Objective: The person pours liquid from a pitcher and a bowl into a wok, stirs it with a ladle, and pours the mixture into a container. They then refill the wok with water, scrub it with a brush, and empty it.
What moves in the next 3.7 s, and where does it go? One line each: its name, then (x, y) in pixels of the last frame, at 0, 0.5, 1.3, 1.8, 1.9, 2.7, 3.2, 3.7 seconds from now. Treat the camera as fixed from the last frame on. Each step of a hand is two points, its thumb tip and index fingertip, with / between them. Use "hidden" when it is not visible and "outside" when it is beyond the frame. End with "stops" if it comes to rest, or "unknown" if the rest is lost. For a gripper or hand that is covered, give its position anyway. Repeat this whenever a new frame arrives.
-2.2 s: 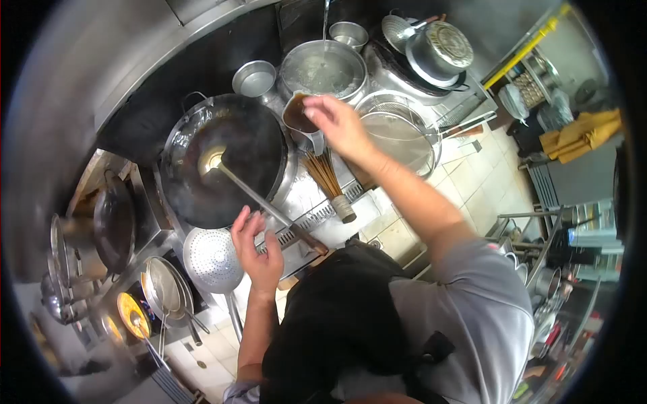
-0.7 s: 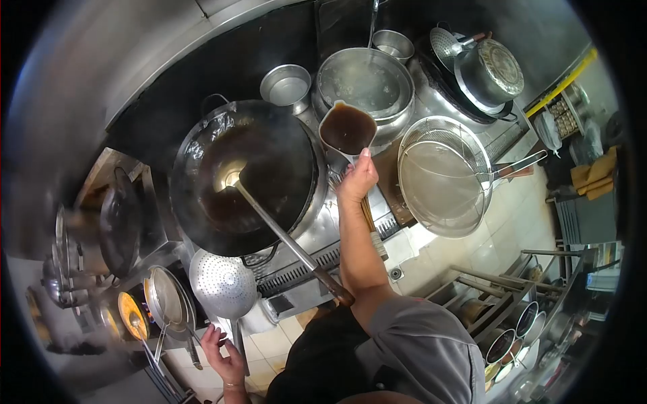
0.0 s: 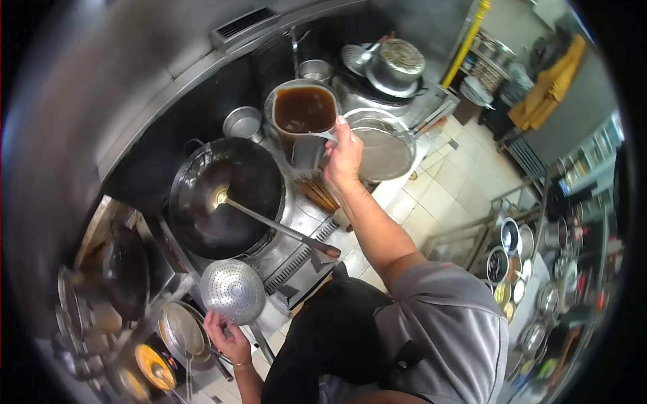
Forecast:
clear plastic pitcher: (305, 119) (404, 258) outside outside outside outside outside outside
left hand: (228, 321)/(218, 308) (231, 305)/(225, 289) (421, 363)/(433, 353) (359, 373)/(362, 366) (357, 382)/(358, 374) (378, 377)/(379, 365) (391, 317)/(396, 308) (581, 285)/(586, 280)
right hand: (343, 116)/(331, 122) (461, 264)/(443, 264) unknown

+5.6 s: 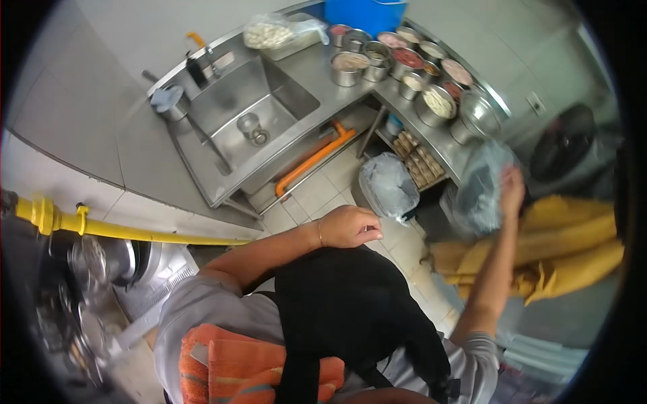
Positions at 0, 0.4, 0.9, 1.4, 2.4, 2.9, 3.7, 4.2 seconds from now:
round steel container: hidden hidden hidden outside (190, 331) outside outside outside
left hand: (377, 234)/(374, 231) (384, 145)/(380, 148) (400, 120)/(399, 126) (443, 148)/(440, 149) (221, 393)/(222, 388) outside outside outside

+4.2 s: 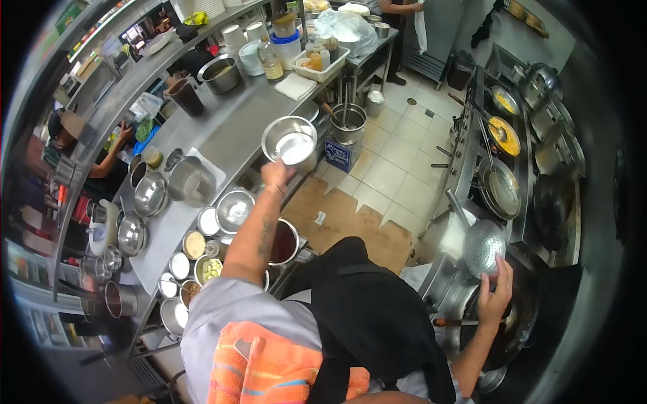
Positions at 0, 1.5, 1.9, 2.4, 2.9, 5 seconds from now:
long steel ladle with wooden grip: (467, 322) (467, 322) (467, 322) (467, 322) (467, 322) (488, 379)
round steel container: (289, 141) (494, 247) stops
dark folded cloth: (187, 32) (187, 32) (187, 32) (187, 32) hidden (502, 198)
left hand: (278, 155)/(287, 158) (490, 235)/(483, 238) (496, 200)/(488, 202) outside (255, 8)/(247, 6) (514, 196)/(513, 208)
right hand: (488, 273)/(499, 253) (467, 289)/(477, 284) (479, 267)/(487, 260) (435, 154)/(436, 144) (425, 138)/(428, 128) (487, 375)/(487, 374)

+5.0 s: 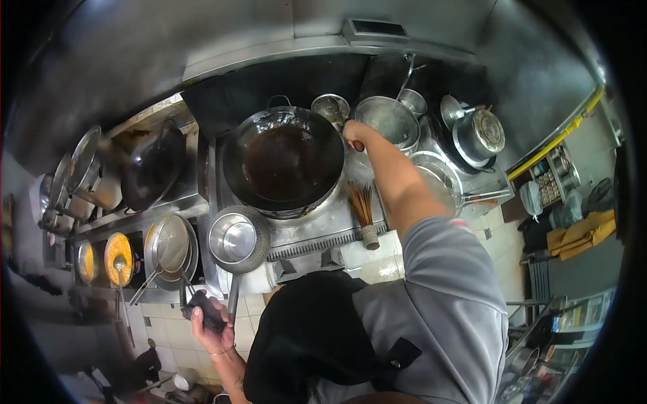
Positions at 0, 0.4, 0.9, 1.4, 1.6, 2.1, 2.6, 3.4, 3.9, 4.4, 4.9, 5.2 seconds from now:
long steel ladle with wooden grip: (342, 123) (353, 120) (385, 134) (377, 149) (376, 165) (406, 106) (379, 150) (301, 120) (288, 140) (269, 142) (250, 145) (245, 145)
large black wok: (283, 160) (283, 160) (283, 160) (283, 160) (283, 160) (283, 160) (280, 161) (281, 163) (287, 181) stops
dark folded cloth: (205, 311) (196, 304) (199, 292) (207, 295) (210, 295) (222, 287) (289, 220) (290, 219) (293, 241) (286, 250) stops
left hand: (194, 307)/(201, 289) (184, 296)/(192, 276) (185, 285)/(196, 266) (197, 286)/(207, 267) (201, 283)/(211, 266) (215, 273)/(227, 260) (278, 203)/(283, 206) (286, 212)/(289, 215) (293, 242)/(294, 245) (284, 255)/(284, 259) (279, 258)/(279, 262) (279, 259)/(279, 263)
right hand: (344, 134)/(344, 137) (363, 152)/(366, 138) (378, 146)/(376, 142) (371, 164)/(376, 158) (370, 187)/(376, 175) (402, 130)/(415, 112) (383, 177)/(391, 160) (326, 132)/(312, 119) (322, 146)/(307, 128) (310, 158)/(293, 123) (295, 164)/(276, 126) (289, 164)/(268, 126)

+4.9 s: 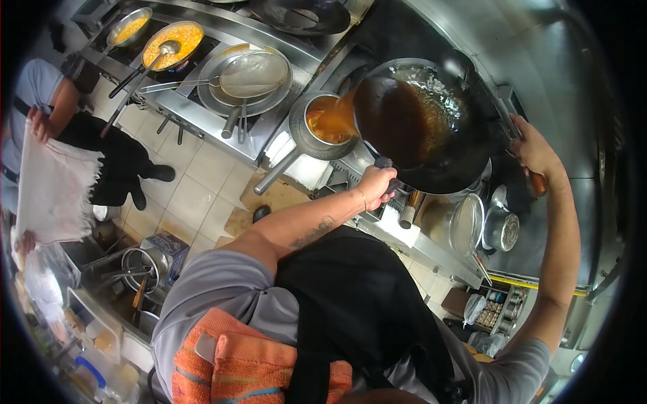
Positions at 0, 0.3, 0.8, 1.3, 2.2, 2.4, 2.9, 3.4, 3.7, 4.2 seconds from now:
long steel ladle with wooden grip: (494, 105) (498, 104) (504, 103) (506, 99) (506, 91) (508, 91) (507, 101) (427, 136) (405, 143) (414, 147)
dark folded cloth: (385, 168) (388, 169) (393, 170) (392, 172) (375, 176) (363, 177) (355, 174) (363, 179) stops
left hand: (395, 171)/(393, 174) (398, 172)/(395, 174) (401, 172)/(400, 176) (400, 174)/(399, 179) (380, 177)/(381, 180) (368, 177)/(368, 178) (360, 177)/(361, 182) (370, 181)/(368, 188) (369, 179)/(368, 184) (373, 174)/(370, 179)
right hand: (516, 144)/(511, 116) (520, 142)/(514, 113) (526, 139)/(521, 109) (528, 140)/(522, 107) (531, 132)/(521, 95) (533, 134)/(524, 93) (529, 150)/(530, 115) (423, 187)/(435, 163) (408, 204)/(419, 178) (409, 209)/(422, 182)

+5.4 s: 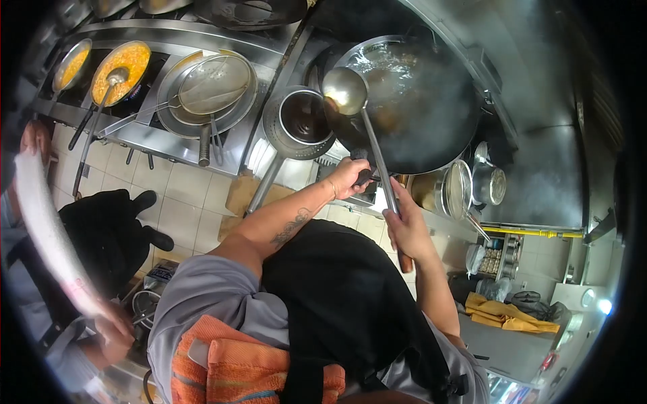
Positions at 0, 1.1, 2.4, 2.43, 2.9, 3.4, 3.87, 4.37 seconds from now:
long steel ladle with wooden grip: (373, 146) (415, 152) (373, 154) (377, 150) (481, 145) (469, 140) (454, 147) (453, 143)
large black wok: (402, 105) (404, 105) (400, 112) (399, 112) (392, 100) (387, 89) stops
dark folded cloth: (360, 165) (360, 169) (363, 163) (364, 161) (373, 139) (374, 127) (360, 179) (397, 182)
left hand: (369, 163)/(367, 169) (367, 164)/(366, 170) (373, 159)/(372, 166) (373, 157)/(372, 164) (381, 139)/(379, 142) (384, 122)/(382, 127) (373, 161)/(367, 175) (415, 194)/(403, 176)
right hand: (390, 210)/(394, 182) (415, 217)/(424, 185) (399, 224)/(401, 190) (401, 223)/(403, 189) (468, 164)/(477, 157) (470, 153)/(470, 153) (455, 176)/(454, 163) (457, 149)/(456, 150)

